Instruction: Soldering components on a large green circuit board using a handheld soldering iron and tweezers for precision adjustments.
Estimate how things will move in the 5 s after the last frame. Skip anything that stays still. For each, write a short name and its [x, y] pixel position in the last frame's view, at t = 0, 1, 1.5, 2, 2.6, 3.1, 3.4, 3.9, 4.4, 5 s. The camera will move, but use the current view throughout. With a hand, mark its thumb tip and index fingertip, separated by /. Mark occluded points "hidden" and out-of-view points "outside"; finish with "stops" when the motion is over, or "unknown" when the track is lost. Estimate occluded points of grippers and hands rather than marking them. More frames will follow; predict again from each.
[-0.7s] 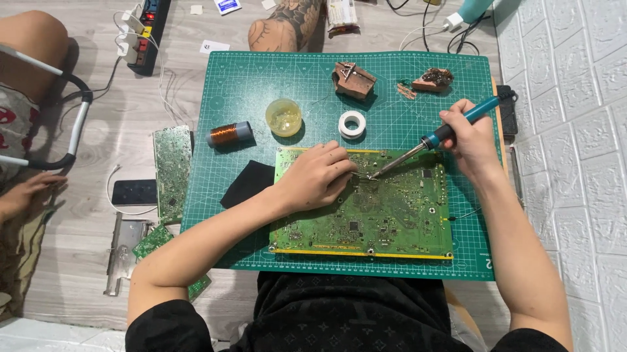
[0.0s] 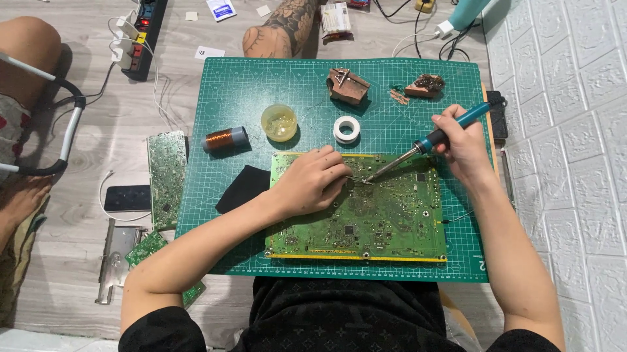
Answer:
teal and black soldering iron: [431, 142] [433, 142] [431, 140] [439, 140] [462, 128] [455, 144] [454, 143] [448, 139] [445, 140] [439, 147]
left hand: [344, 177]/[347, 174] [345, 178]/[347, 172] [343, 179]/[345, 173] [341, 181]/[346, 172] [340, 181]/[342, 172] [332, 181]/[339, 173] [332, 186]/[338, 177] [332, 178]/[333, 167] [338, 173]/[339, 163] [339, 173]/[341, 166]
right hand: [437, 116]/[448, 127] [437, 117]/[447, 128] [439, 116]/[447, 127] [449, 114]/[454, 119] [478, 104]/[468, 111] [477, 111]/[463, 134] [480, 111]/[464, 133] [468, 106]/[463, 121] [471, 107]/[457, 128] [458, 110]/[445, 133]

